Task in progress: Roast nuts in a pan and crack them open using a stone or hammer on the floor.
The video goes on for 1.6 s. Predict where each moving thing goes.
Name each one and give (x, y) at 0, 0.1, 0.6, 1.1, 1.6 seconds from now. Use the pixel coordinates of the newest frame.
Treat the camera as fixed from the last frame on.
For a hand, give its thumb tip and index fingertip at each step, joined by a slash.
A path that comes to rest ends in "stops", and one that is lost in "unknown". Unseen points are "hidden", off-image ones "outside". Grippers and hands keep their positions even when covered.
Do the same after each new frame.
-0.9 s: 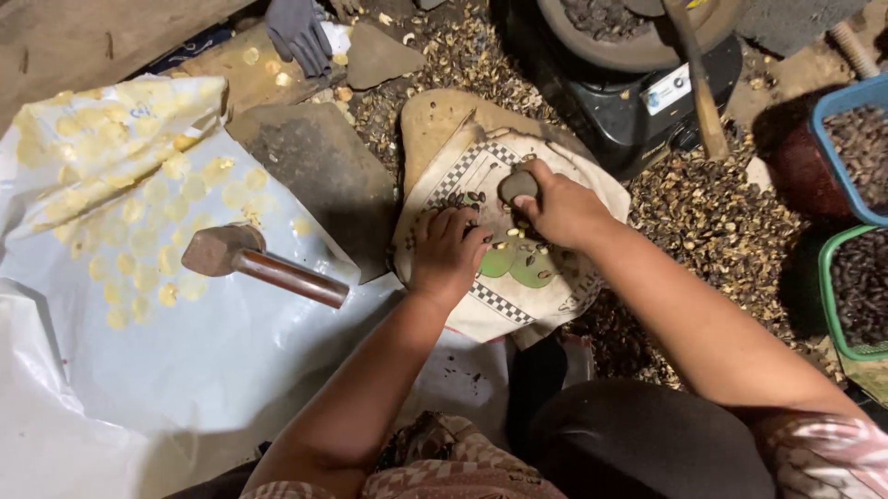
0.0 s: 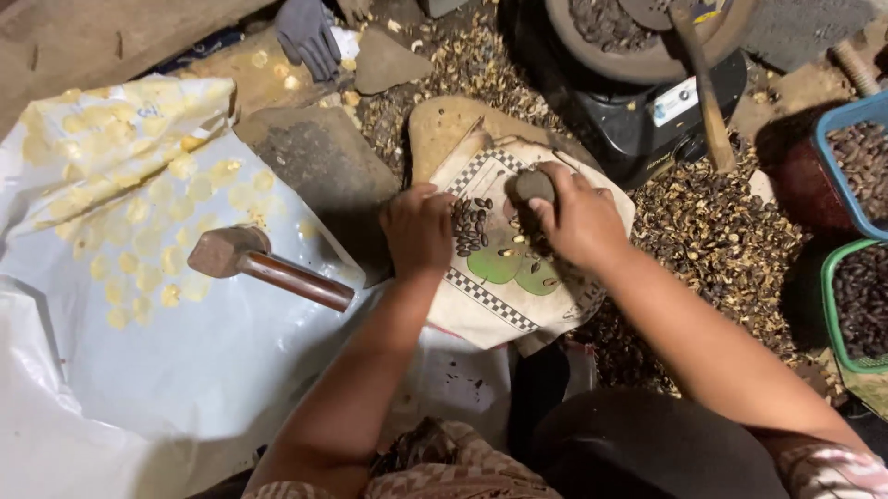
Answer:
round grey-brown stone: (531, 187) (538, 192) (565, 206) (525, 187) (533, 186)
left hand: (446, 209)/(449, 199) (431, 209)/(436, 196) (480, 211)/(483, 208) (489, 232)/(486, 209) (507, 300)/(499, 292)
right hand: (530, 206)/(540, 172) (538, 198)/(551, 170) (563, 221)/(579, 194) (534, 204)/(545, 167) (533, 195)/(553, 166)

